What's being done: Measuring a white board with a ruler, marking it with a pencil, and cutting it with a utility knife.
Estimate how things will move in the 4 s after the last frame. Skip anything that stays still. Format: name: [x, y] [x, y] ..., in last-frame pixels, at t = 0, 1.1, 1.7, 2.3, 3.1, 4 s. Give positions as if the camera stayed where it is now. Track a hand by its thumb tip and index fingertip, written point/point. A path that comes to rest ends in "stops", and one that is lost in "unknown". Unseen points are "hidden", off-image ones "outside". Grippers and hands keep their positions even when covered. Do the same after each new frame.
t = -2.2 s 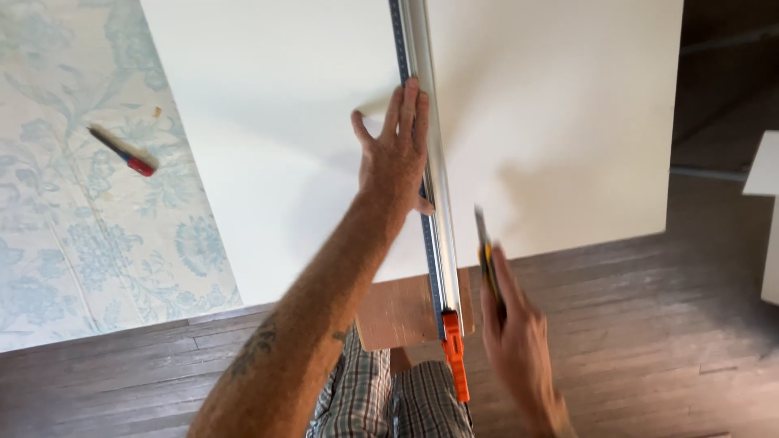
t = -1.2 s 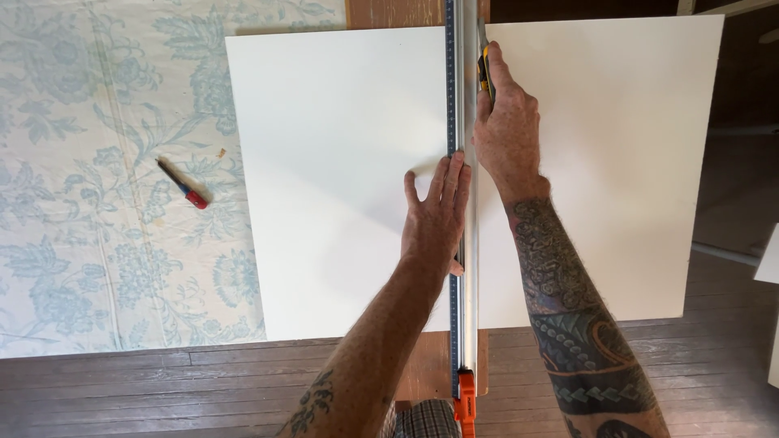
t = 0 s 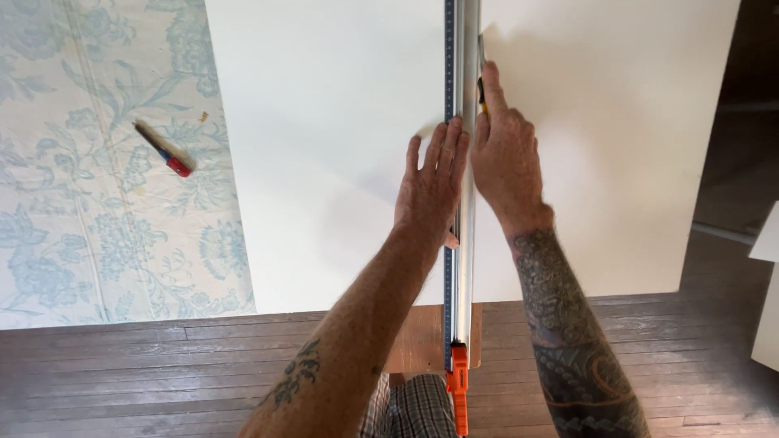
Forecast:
yellow and black utility knife: [482, 88] [474, 251] [470, 327] [503, 288] [487, 25] [480, 103]
right hand: [484, 114]/[490, 62] [472, 273]/[484, 231] [468, 351]/[478, 311] [496, 313]/[517, 274] [492, 51]/outside [480, 126]/[489, 77]

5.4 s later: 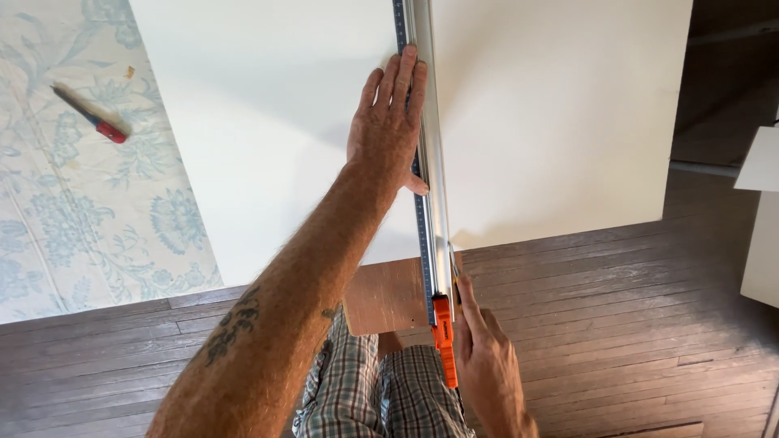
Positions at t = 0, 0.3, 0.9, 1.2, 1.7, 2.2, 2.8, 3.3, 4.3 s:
yellow and black utility knife: [458, 292] [473, 302] outside outside outside outside [446, 119] [452, 231] outside
right hand: [458, 319]/[465, 278] [473, 327]/[482, 286] outside outside outside [442, 23]/outside [451, 148]/[455, 95] [456, 255]/[463, 215] [452, 3]/outside

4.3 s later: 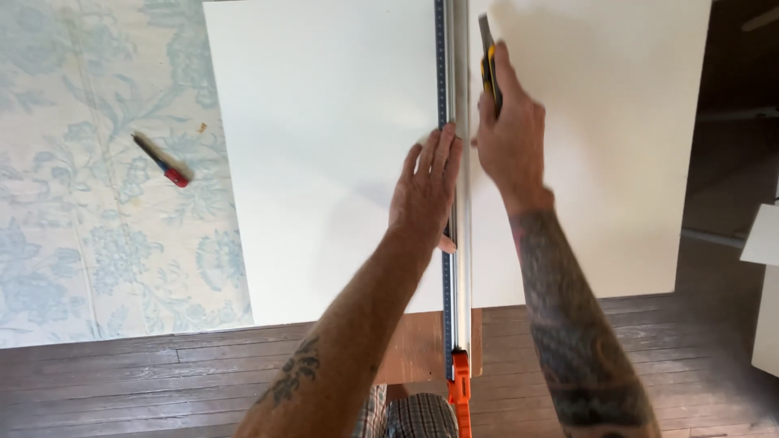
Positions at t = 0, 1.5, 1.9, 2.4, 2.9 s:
yellow and black utility knife: [489, 67] [472, 117] [472, 194] [471, 298] [468, 356]
right hand: [489, 93]/[501, 42] [466, 132]/[479, 89] [472, 213]/[483, 167] [471, 318]/[482, 277] [473, 382]/[477, 341]

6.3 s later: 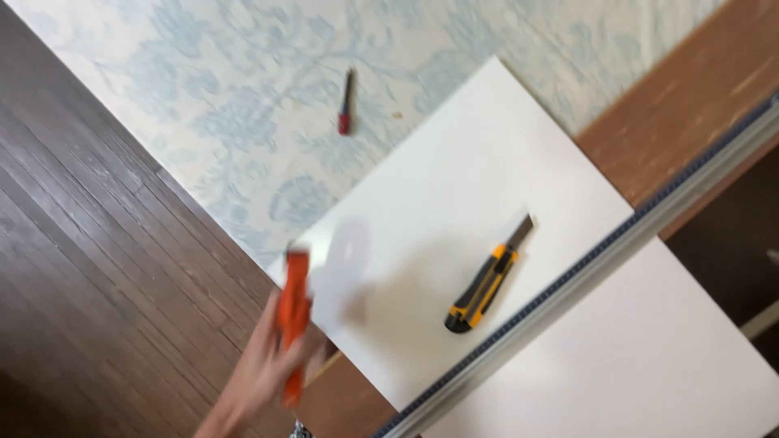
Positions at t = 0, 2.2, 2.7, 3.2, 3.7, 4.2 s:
long metal ruler: [584, 274] [580, 193] outside outside outside outside
orange spring clamp: [293, 319] outside stops
large white board: [548, 304] [548, 304] [548, 304] [548, 304] [521, 327] [541, 341]
left hand: [323, 327]/[304, 270] [323, 367]/[313, 333] [179, 73]/[169, 38] [222, 23]/outside [385, 233]/[367, 168] [496, 247]/[519, 214]

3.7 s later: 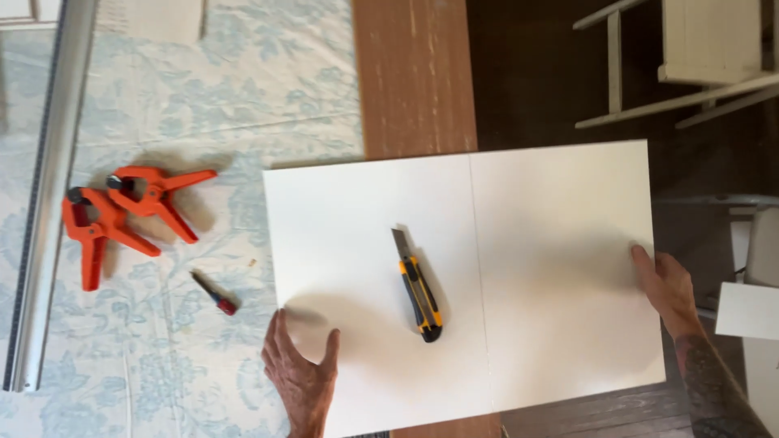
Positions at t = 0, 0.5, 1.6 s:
large white board: [475, 286] [497, 275] [490, 269]
left hand: [337, 335]/[281, 313] [405, 268]/[393, 237] [425, 255]/[404, 220]
right hand: [637, 247]/[635, 272] [657, 242]/[656, 260] [614, 236]/[608, 254]

